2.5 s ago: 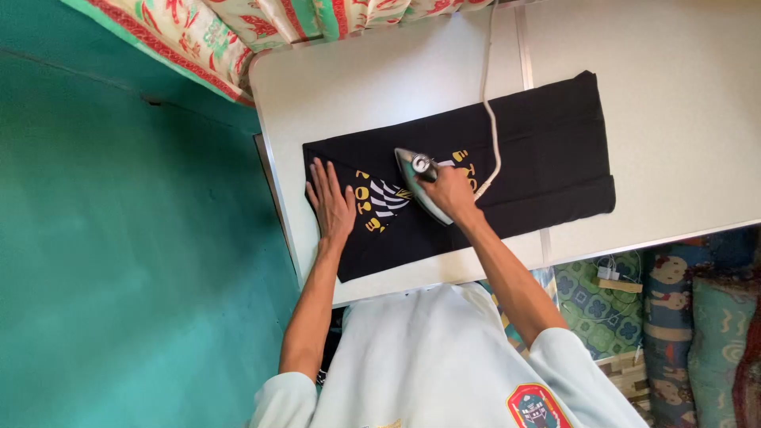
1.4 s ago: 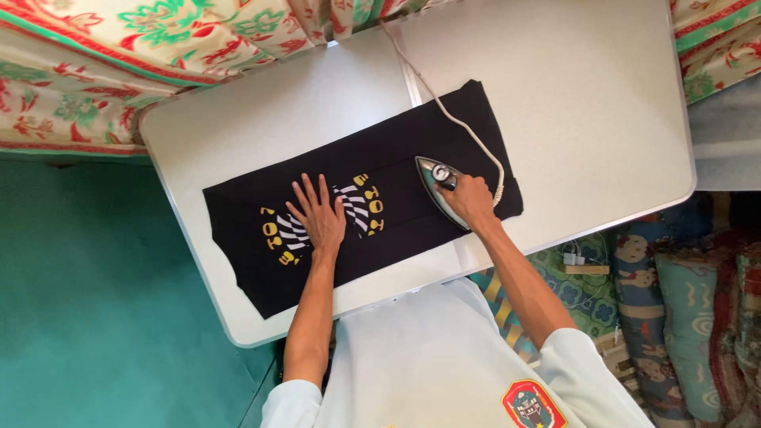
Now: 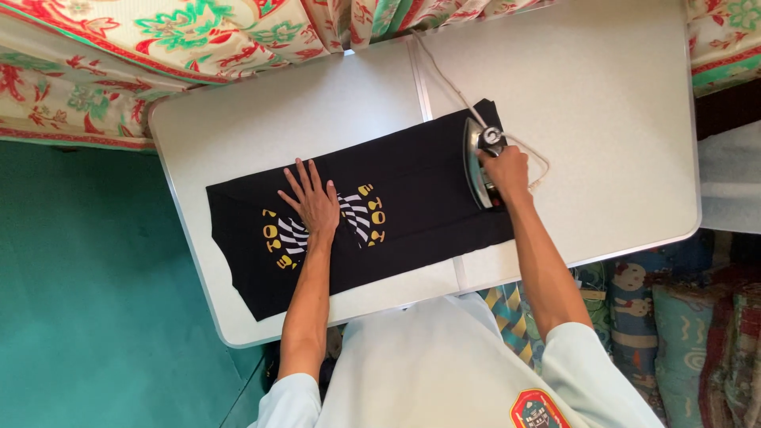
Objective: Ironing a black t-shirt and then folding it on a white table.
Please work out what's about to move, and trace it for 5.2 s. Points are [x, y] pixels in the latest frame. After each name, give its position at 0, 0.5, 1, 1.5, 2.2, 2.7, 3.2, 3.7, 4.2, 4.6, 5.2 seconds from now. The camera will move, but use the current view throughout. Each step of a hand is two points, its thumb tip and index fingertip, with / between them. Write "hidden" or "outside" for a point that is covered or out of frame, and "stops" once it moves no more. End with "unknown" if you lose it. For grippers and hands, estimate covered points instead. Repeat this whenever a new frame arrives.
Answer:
silver and black electric iron: [485, 163] [472, 135] [578, 95] [622, 54] [607, 77] stops
black printed t-shirt: [363, 209] [363, 209] [363, 209] [363, 209] [390, 203] [396, 196] [392, 200] stops
left hand: [331, 182]/[309, 160] [433, 147]/[413, 121] [468, 132]/[456, 105] [498, 118]/[493, 98] [498, 109]/[496, 102] [500, 108]/[502, 99] [494, 108]/[494, 102] [489, 111]/[489, 99] [484, 134]/[477, 106] [477, 133]/[467, 105] [311, 186]/[292, 166]
right hand: [476, 152]/[491, 159] [465, 131]/[478, 129] [579, 89]/[587, 105] [628, 60]/[624, 74] [599, 101]/[621, 96] [526, 85]/[517, 79] [522, 87]/[529, 94] [519, 103]/[526, 99] [499, 132]/[503, 99] [486, 132]/[490, 101] [456, 136]/[461, 107]

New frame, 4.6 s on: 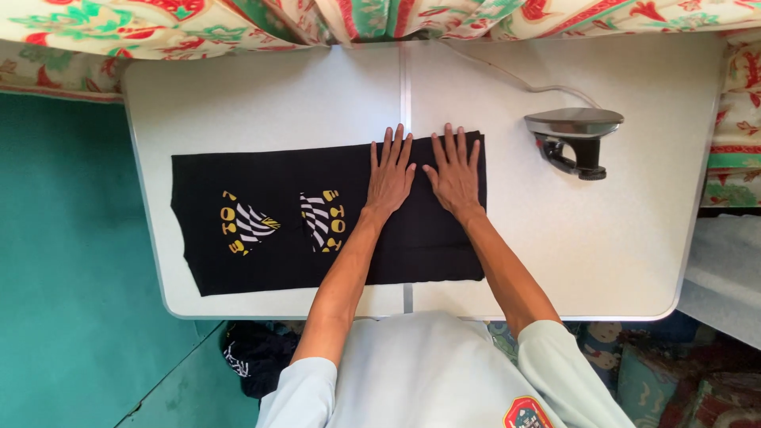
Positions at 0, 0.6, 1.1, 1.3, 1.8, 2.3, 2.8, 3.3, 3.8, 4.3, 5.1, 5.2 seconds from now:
black printed t-shirt: [329, 214] [329, 214] [329, 214] [329, 214] [329, 214] [342, 199] [350, 199] [339, 193] [324, 194] [332, 197] stops
left hand: [415, 164]/[409, 133] [233, 179]/[218, 154] [204, 219]/[182, 198] [200, 235]/[181, 213] [285, 183]/[293, 174] [491, 151]/[511, 139] [467, 118]/[469, 118] [338, 85]/[340, 73] [283, 131]/[288, 132] [298, 156]/[312, 151] [304, 165]/[307, 158] [304, 163]/[307, 159]
right hand: [424, 165]/[435, 133] [388, 163]/[399, 134] [386, 221]/[400, 196] [389, 222]/[409, 199] [473, 239]/[483, 233] [478, 250]/[491, 251] [491, 238]/[503, 225] [489, 155]/[492, 143] [385, 226]/[385, 216] [371, 234]/[375, 215] [363, 225]/[369, 222] [359, 225]/[367, 222]

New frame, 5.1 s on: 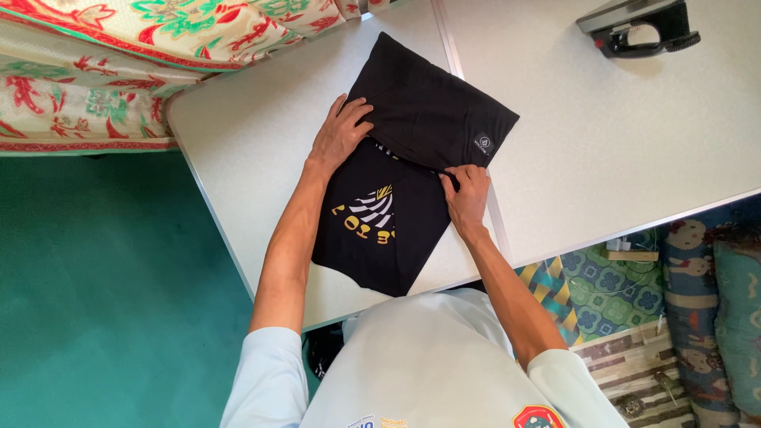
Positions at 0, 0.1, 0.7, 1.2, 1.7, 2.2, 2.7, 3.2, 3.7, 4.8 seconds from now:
left hand: [367, 136]/[369, 128] [368, 133]/[370, 128] [354, 122]/[357, 113] [348, 120]/[355, 108] [339, 124]/[349, 115] [339, 128]/[344, 125] [340, 136]/[343, 132] [336, 132]/[337, 127] [337, 126]/[336, 124] [377, 81]/[381, 67]
right hand: [441, 175]/[446, 170] [437, 177]/[444, 171] [454, 179]/[456, 174] [461, 180]/[464, 178] [458, 186]/[463, 183] [465, 198]/[462, 190] [459, 200]/[459, 194] [455, 199]/[461, 191] [468, 196]/[470, 192] [486, 133]/[489, 119]

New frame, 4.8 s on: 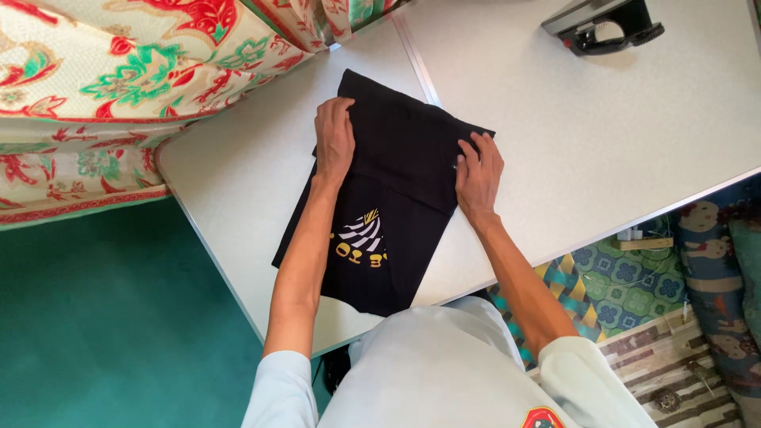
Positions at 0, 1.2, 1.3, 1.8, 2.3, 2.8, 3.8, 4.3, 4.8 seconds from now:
black printed t-shirt: [383, 193] [382, 176] [381, 177] [373, 188] [350, 194] [346, 199] [349, 199] stops
left hand: [346, 117]/[348, 104] [420, 111]/[377, 49] [420, 115]/[373, 49] [378, 161]/[338, 150] [360, 125]/[344, 117] [352, 128]/[341, 124] [355, 143]/[333, 133] [364, 154]/[335, 146] [370, 185]/[360, 185]
right hand: [460, 155]/[461, 142] [441, 131]/[459, 93] [439, 135]/[464, 94] [447, 161]/[450, 126] [447, 136]/[449, 118] [428, 103]/[428, 99] [427, 103]/[431, 95] [415, 121]/[418, 96] [391, 185]/[387, 157]

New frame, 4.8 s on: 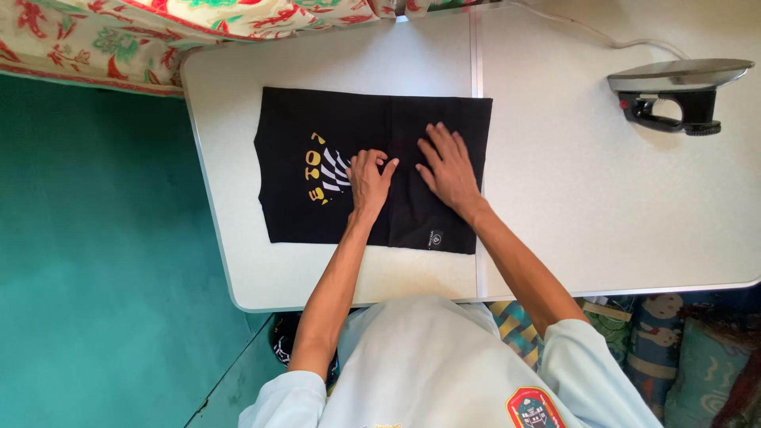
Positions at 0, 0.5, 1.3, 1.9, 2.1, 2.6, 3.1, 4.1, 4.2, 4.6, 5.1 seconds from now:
black printed t-shirt: [371, 169] [371, 169] [371, 169] [371, 169] [371, 169] [371, 169] [379, 177] [382, 182] [385, 180] [381, 175] [382, 174]
left hand: [395, 161]/[386, 158] [405, 175]/[399, 173] [395, 195]/[387, 166] [408, 223]/[404, 193] [397, 222]/[401, 194] [373, 208]/[372, 189] [376, 235]/[380, 232] [400, 226]/[394, 220] [398, 226]/[392, 222] [395, 235]/[387, 229] [394, 241]/[386, 233]
right hand: [417, 167]/[424, 138] [398, 208]/[411, 206] [412, 219]/[422, 197] [433, 224]/[449, 195] [429, 228]/[452, 196] [424, 246]/[431, 224] [410, 256]/[415, 245] [406, 259]/[407, 246] [411, 255]/[410, 243] [451, 264]/[454, 252] [458, 261]/[460, 255]

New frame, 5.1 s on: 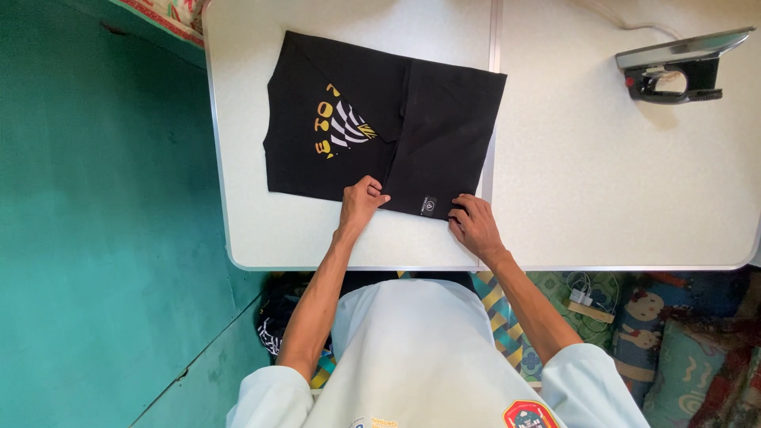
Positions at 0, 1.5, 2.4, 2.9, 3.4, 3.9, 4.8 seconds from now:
left hand: [387, 198]/[379, 190] [416, 101]/[403, 78] [420, 58]/[408, 47] [410, 41]/[405, 43] [452, 100]/[451, 60] [443, 82]/[449, 48] [397, 129]/[384, 117]
right hand: [450, 221]/[452, 214] [396, 153]/[402, 147] [490, 60]/[496, 44] [500, 49]/[502, 49] [466, 78]/[480, 53] [456, 76]/[474, 47] [442, 154]/[458, 128]

